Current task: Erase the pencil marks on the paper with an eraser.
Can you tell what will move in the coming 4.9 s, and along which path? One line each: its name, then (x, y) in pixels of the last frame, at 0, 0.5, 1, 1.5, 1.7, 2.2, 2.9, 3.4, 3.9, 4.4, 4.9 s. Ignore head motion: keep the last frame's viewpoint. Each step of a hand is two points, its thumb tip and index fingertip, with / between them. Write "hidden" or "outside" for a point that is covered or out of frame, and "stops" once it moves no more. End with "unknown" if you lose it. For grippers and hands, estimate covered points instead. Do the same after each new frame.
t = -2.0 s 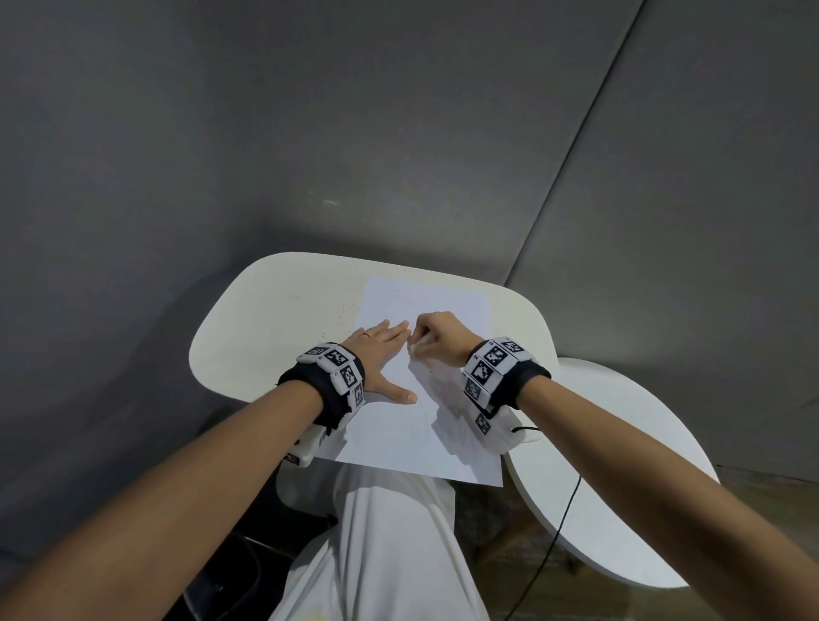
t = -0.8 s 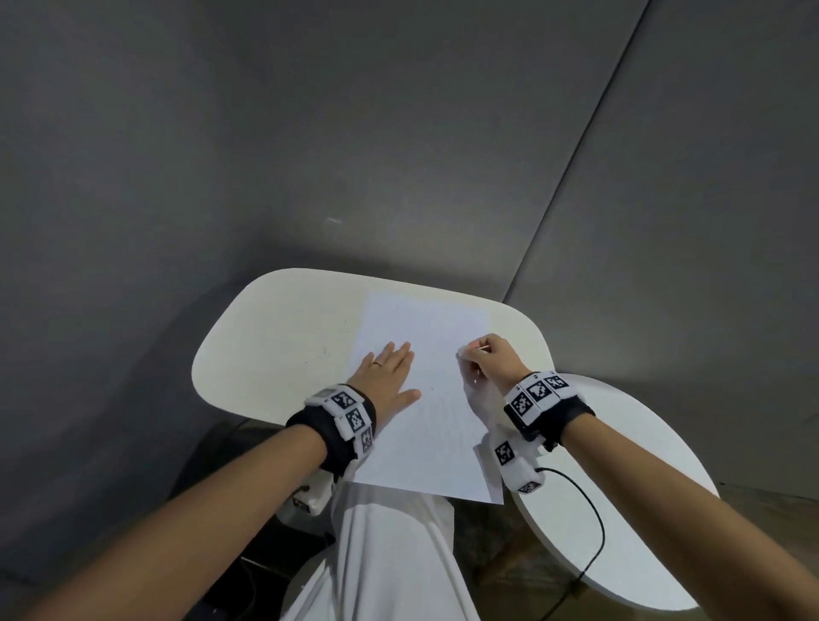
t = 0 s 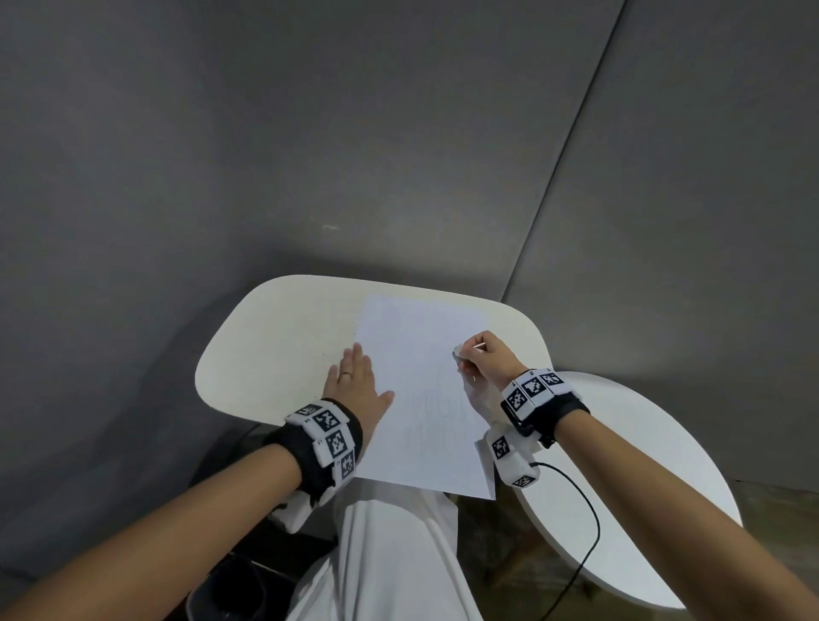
white stick eraser: (465, 351) (461, 353) (436, 379) (425, 373) (420, 387) (418, 393) (436, 378) (445, 371) (445, 377) (450, 375) (454, 372)
left hand: (387, 390)/(363, 353) (411, 391)/(401, 344) (428, 430)/(416, 354) (409, 427)/(417, 351) (408, 430)/(418, 353) (408, 430)/(416, 353) (408, 433)/(424, 362) (409, 431)/(424, 363) (437, 432)/(433, 359) stops
right hand: (461, 350)/(466, 351) (455, 356)/(464, 355) (428, 388)/(434, 382) (418, 383)/(425, 377) (413, 399)/(414, 394) (410, 404)/(413, 401) (434, 389)/(439, 383) (439, 380)/(447, 373) (442, 390)/(449, 380) (446, 385)/(451, 377) (449, 385)/(458, 377)

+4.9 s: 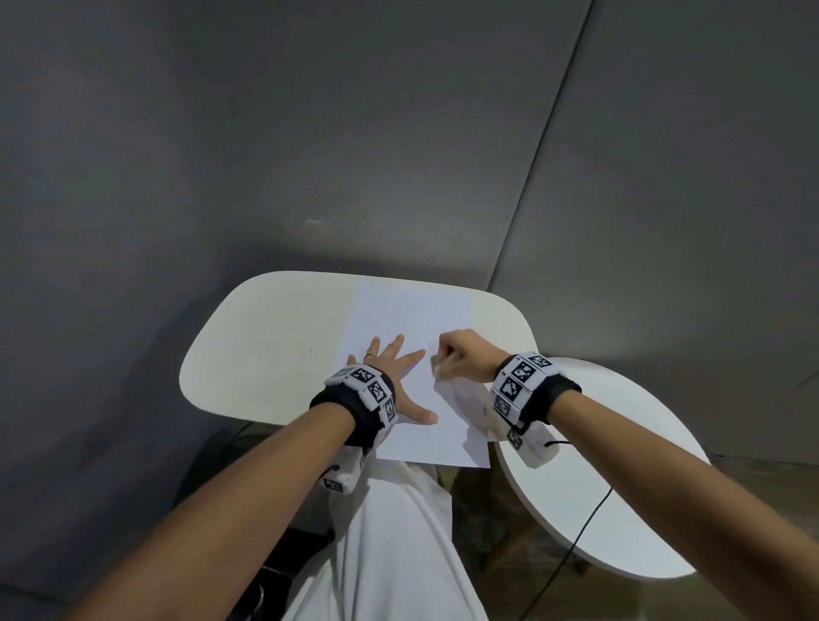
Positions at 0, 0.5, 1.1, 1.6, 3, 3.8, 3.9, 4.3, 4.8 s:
white stick eraser: (443, 361) (447, 382) (438, 374) (447, 356) (451, 385) (462, 382) (463, 383) (463, 347) (464, 346)
left hand: (434, 421)/(421, 349) (434, 424)/(421, 350) (429, 424)/(416, 347) (397, 391)/(370, 361) (452, 420)/(438, 352) (452, 426)/(441, 356) (453, 426)/(442, 356) (453, 419)/(436, 359) (447, 409)/(452, 374)
right hand: (437, 375)/(447, 365) (439, 393)/(446, 384) (428, 382)/(439, 379) (443, 358)/(457, 370) (445, 397)/(449, 390) (454, 394)/(459, 386) (456, 396)/(459, 388) (451, 348)/(463, 348) (460, 345)/(467, 340)

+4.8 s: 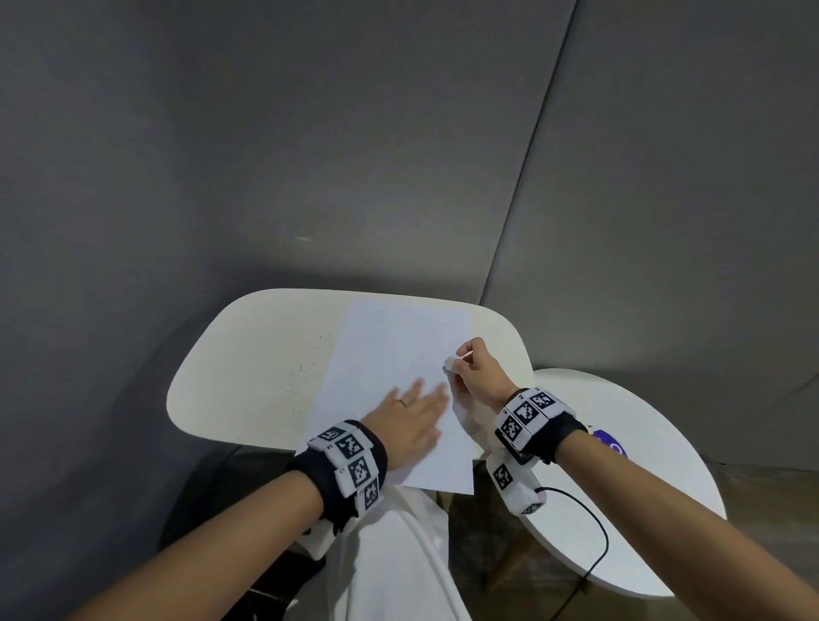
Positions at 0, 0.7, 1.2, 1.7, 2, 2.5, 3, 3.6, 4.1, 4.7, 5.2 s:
white stick eraser: (456, 361) (455, 359) (457, 360) (460, 357) (428, 388) (398, 414) (403, 408) (407, 415) (415, 414) (420, 387) (425, 384)
left hand: (438, 427)/(444, 391) (419, 387)/(412, 353) (442, 411)/(453, 376) (402, 439)/(403, 390) (411, 424)/(404, 373) (389, 442)/(399, 370) (392, 452)/(410, 383) (390, 449)/(409, 380) (392, 446)/(408, 375) (416, 441)/(414, 375) (415, 446)/(414, 369)
right hand: (452, 361)/(458, 355) (463, 357)/(466, 347) (468, 357)/(465, 346) (466, 356)/(464, 354) (419, 396)/(422, 386) (395, 423)/(393, 413) (399, 419)/(400, 413) (400, 427)/(403, 419) (409, 424)/(414, 414) (418, 401)/(423, 391) (421, 399)/(427, 390)

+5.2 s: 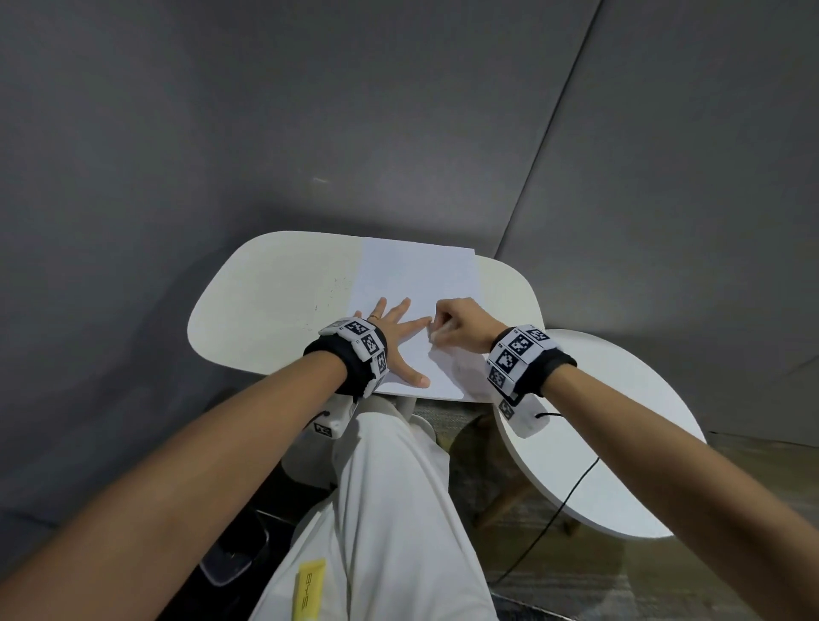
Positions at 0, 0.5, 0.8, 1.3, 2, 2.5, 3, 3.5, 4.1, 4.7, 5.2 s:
white stick eraser: (439, 329) (441, 335) (436, 332) (459, 331) (463, 338) (460, 340) (455, 363) (458, 338) (466, 361) (467, 356) (474, 361)
left hand: (425, 387)/(428, 316) (425, 388)/(430, 317) (423, 388)/(427, 318) (452, 380)/(458, 351) (431, 379)/(441, 347) (449, 385)/(434, 324) (454, 393)/(442, 325) (455, 395)/(450, 328) (467, 394)/(450, 325) stops
right hand: (434, 344)/(440, 335) (437, 349)/(442, 341) (432, 347)/(435, 338) (454, 328)/(465, 329) (450, 338)/(462, 336) (446, 351)/(450, 344) (447, 379)/(449, 375) (452, 346)/(451, 344) (459, 371)/(459, 370) (462, 366)/(460, 363) (467, 374)/(464, 369)

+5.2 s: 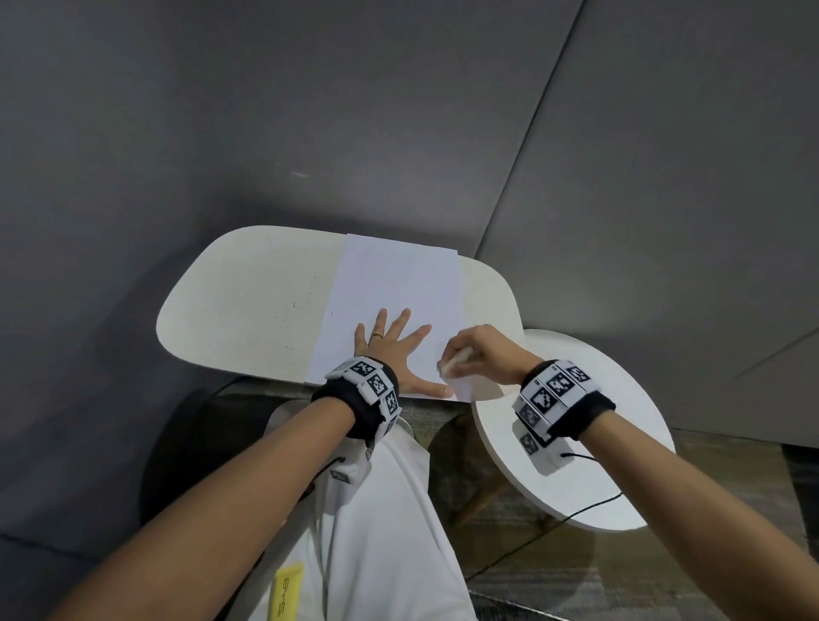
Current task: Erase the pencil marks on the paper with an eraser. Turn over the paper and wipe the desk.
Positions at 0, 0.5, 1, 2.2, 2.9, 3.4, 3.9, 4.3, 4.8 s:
white sheet of paper: (394, 309) (394, 309) (394, 309) (394, 309) (385, 312) (410, 231) (431, 298) (449, 313) (453, 310)
white stick eraser: (454, 360) (438, 335) (433, 349) (479, 313) (435, 334) (451, 252) (499, 314) (456, 329) (459, 327)
left hand: (449, 394)/(430, 324) (448, 394)/(422, 320) (448, 395)/(420, 318) (433, 399)/(415, 341) (444, 397)/(422, 376) (419, 393)/(366, 326) (445, 423)/(432, 350) (479, 421)/(449, 352) (411, 356)/(389, 325)
right hand: (448, 373)/(445, 368) (435, 341)/(432, 340) (423, 356)/(424, 355) (483, 307)/(479, 325) (440, 324)/(447, 345) (459, 239)/(473, 251) (496, 307)/(504, 321) (465, 318)/(466, 337) (473, 322)/(479, 328)

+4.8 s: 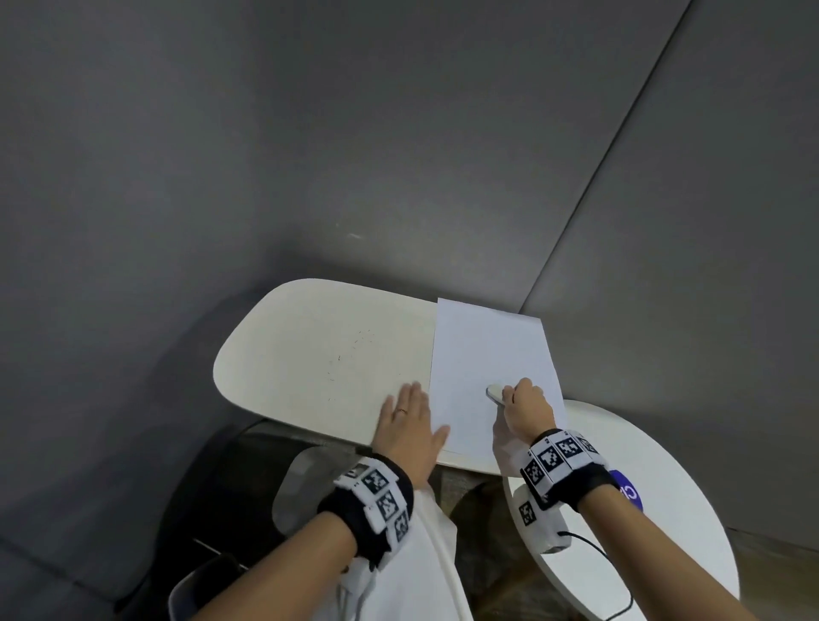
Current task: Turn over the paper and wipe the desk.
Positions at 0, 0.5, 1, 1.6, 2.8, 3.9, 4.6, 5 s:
left hand: (448, 422)/(428, 387) (277, 394)/(263, 362) (340, 378)/(343, 354) (326, 366)/(344, 347) (244, 367)/(239, 341) (292, 378)/(290, 349) (202, 541)/(209, 544) outside
right hand: (512, 391)/(517, 398) (360, 387)/(391, 359) (367, 339)/(386, 323) (368, 322)/(374, 306) (344, 376)/(383, 364) (363, 388)/(377, 360) (338, 383)/(361, 361) unknown

